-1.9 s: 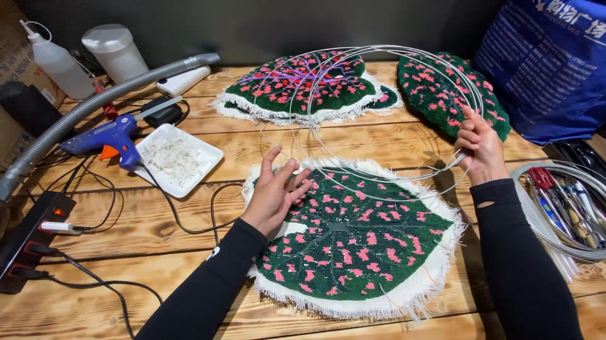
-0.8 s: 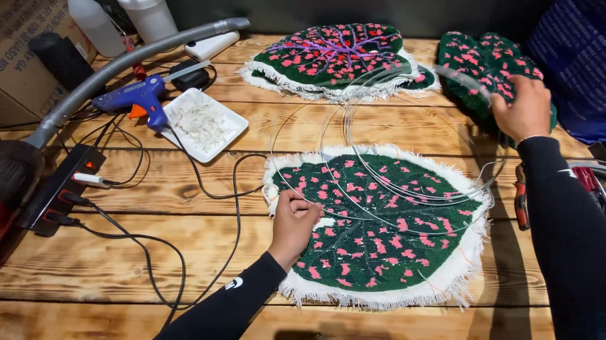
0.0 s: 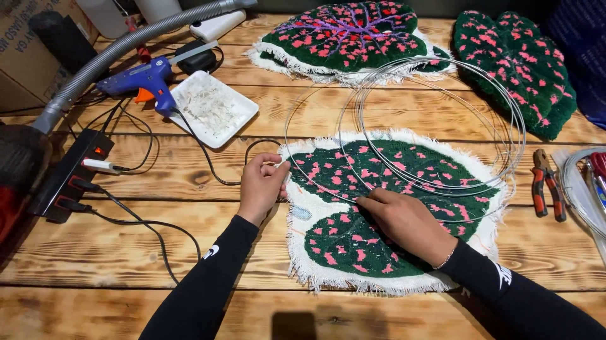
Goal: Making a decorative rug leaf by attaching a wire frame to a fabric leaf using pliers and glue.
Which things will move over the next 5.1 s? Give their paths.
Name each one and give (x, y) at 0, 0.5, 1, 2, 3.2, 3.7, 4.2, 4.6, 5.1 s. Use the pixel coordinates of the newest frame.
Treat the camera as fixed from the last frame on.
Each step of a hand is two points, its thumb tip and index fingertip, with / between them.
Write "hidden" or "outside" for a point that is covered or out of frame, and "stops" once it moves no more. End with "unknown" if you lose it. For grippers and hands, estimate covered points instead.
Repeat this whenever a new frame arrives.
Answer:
left hand: (288, 165)/(282, 162) (335, 222)/(330, 176) (346, 280)/(333, 188) (336, 271)/(336, 193) (295, 167)/(279, 150) (303, 170)/(281, 150) (303, 172)/(280, 151) (296, 171)/(280, 152) (290, 166)/(280, 154)

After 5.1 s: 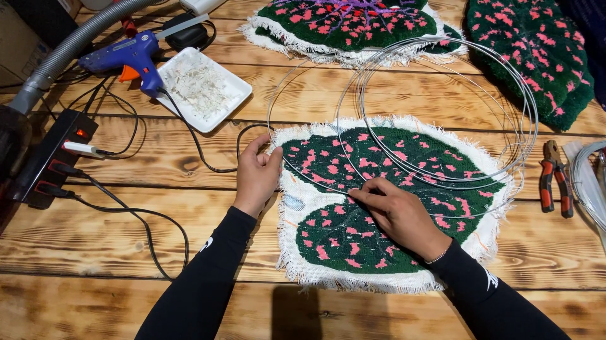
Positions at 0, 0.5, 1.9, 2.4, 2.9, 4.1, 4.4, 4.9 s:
pliers with red and black handles: (554, 176) (554, 176) (540, 183) (580, 178) (439, 207) (385, 207) (382, 204) (379, 200)
left hand: (281, 150)/(270, 137) (327, 182)/(319, 161) (327, 190)/(319, 188) (328, 191)/(320, 187) (328, 192)/(322, 190) (335, 191)/(321, 189) (336, 192)/(322, 189) (341, 195)/(322, 189)
right hand: (365, 207)/(349, 191) (363, 206)/(350, 191) (525, 201)/(546, 194) (566, 190)/(549, 186) (464, 209)/(429, 207) (389, 226)/(401, 213) (390, 220)/(400, 208) (389, 216)/(402, 204)

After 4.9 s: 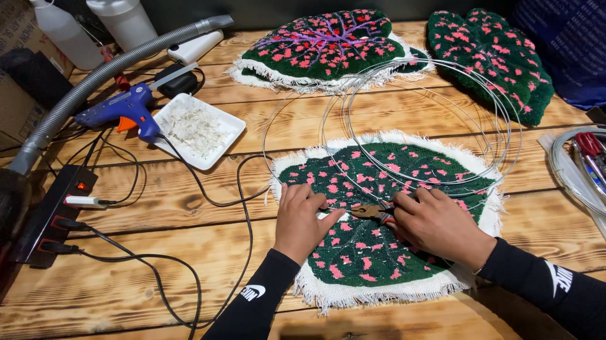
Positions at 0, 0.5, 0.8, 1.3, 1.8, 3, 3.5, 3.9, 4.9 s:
pliers with red and black handles: (380, 213) (376, 217) (375, 219) (386, 221) (379, 224) (400, 227) (386, 231) (391, 231) (394, 225)
left hand: (343, 213)/(324, 210) (343, 208)/(321, 210) (344, 208)/(322, 211) (345, 209)/(322, 210) (347, 210)/(321, 211) (343, 212)/(324, 209) (344, 209)/(324, 207) (344, 209)/(324, 206) (358, 199)/(341, 196)
right hand: (392, 227)/(403, 214) (381, 231)/(401, 230) (378, 233)/(402, 236) (390, 234)/(412, 231) (386, 238)/(408, 240) (409, 243)/(423, 238) (391, 245)/(404, 236) (394, 245)/(412, 247) (394, 238)/(414, 239)

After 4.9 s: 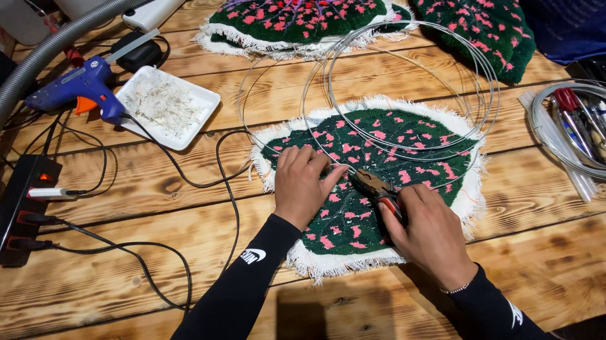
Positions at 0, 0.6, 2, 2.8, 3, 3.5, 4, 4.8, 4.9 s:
pliers with red and black handles: (382, 194) (402, 178) (411, 188) (386, 192) (378, 192) (392, 203) (393, 183) (373, 179) (373, 181)
left hand: (345, 169)/(327, 167) (365, 155)/(347, 155) (375, 153)/(363, 154) (373, 151)/(358, 152) (370, 153)/(357, 153) (333, 174)/(335, 171) (314, 185)/(322, 182) (319, 197)/(322, 181) (318, 197)/(322, 181)
right hand: (382, 206)/(401, 205) (400, 191)/(420, 191) (402, 201)/(403, 204) (374, 197)/(374, 215) (365, 195)/(363, 216) (392, 208)/(386, 225) (386, 190)/(386, 200) (367, 187)/(375, 194) (367, 186)/(375, 195)

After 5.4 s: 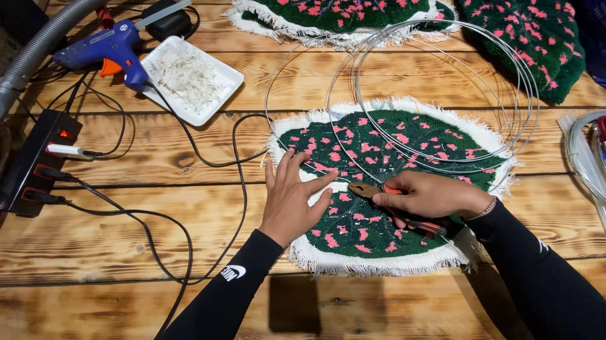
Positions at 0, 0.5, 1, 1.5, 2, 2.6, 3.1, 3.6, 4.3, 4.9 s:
pliers with red and black handles: (383, 195) (384, 197) (383, 196) (384, 195) (389, 194) (384, 192) (379, 195) (396, 204) (421, 218) (421, 218)
left hand: (329, 193)/(335, 175) (299, 144)/(268, 119) (291, 145)/(260, 116) (347, 197)/(343, 169) (351, 204)/(346, 179) (351, 205)/(345, 180) (351, 204)/(345, 178) (344, 206)/(332, 160) (292, 142)/(272, 137) (304, 159)/(258, 126)
right hand: (375, 199)/(396, 216) (376, 196)/(397, 214) (377, 194)/(398, 211) (377, 194)/(396, 212) (383, 215)/(386, 199) (385, 206)/(391, 185) (375, 211)/(375, 179) (347, 207)/(342, 184) (340, 211)/(338, 182) (349, 209)/(339, 182)

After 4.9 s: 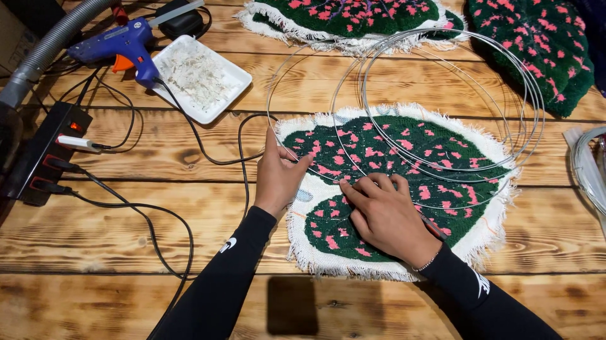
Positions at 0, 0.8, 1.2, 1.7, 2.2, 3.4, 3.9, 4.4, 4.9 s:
pliers with red and black handles: (428, 223) (390, 205) (396, 196) (385, 192) (380, 184) (381, 183) (380, 184) (384, 184) (395, 179)
left hand: (310, 160)/(267, 126) (319, 172)/(266, 123) (321, 171)/(268, 126) (321, 169)/(269, 124) (320, 168)/(269, 124) (308, 154)/(271, 125) (309, 155)/(272, 125) (322, 166)/(272, 124) (321, 165)/(272, 122)
right hand: (354, 211)/(344, 184) (393, 231)/(412, 204) (414, 210)/(420, 192) (401, 208)/(405, 170) (407, 195)/(391, 155) (406, 191)/(395, 155) (402, 197)/(399, 167) (412, 195)/(399, 159) (418, 196)/(421, 163)

